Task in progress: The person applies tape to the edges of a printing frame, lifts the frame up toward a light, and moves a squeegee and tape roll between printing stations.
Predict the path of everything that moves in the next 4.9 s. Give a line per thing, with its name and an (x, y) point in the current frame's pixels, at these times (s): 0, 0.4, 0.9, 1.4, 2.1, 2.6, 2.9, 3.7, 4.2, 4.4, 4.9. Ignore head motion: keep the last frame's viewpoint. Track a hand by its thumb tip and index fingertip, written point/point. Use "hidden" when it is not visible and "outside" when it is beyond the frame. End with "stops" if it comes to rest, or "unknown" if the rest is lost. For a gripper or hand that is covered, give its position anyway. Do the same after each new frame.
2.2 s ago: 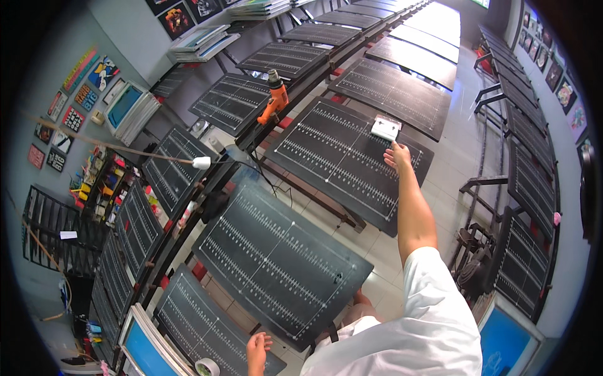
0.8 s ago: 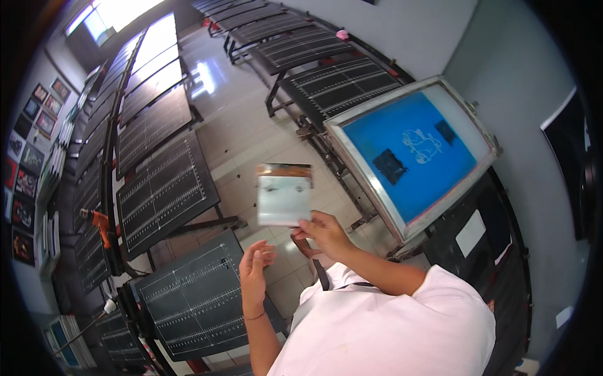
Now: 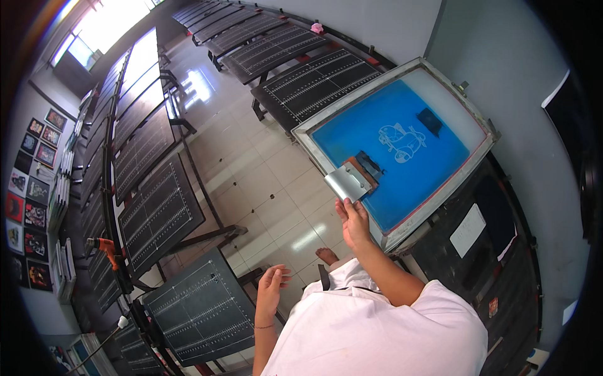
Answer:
right hand: (347, 199)/(345, 200) (344, 197)/(344, 200) (344, 197)/(345, 202) (344, 197)/(342, 200) (306, 228)/(301, 228) (306, 249)/(306, 247) (300, 256)/(302, 256) outside outside outside outside

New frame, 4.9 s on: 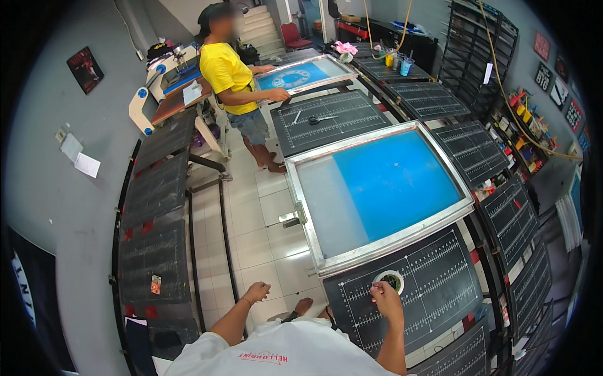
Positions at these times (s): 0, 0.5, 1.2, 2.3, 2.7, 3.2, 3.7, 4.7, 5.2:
left hand: (270, 285)/(267, 288) (260, 310)/(260, 314) (270, 288)/(269, 295) (270, 291)/(270, 300) (273, 295)/(273, 303) (260, 296)/(260, 299) (258, 299)/(257, 292) (329, 325)/(327, 323) (363, 359)/(362, 356)
right hand: (373, 289)/(375, 287) (379, 286)/(379, 286) (392, 266)/(391, 269) (394, 258)/(397, 260) (396, 259)/(398, 260) (394, 259)/(396, 261) (391, 261)/(393, 262) outside outside

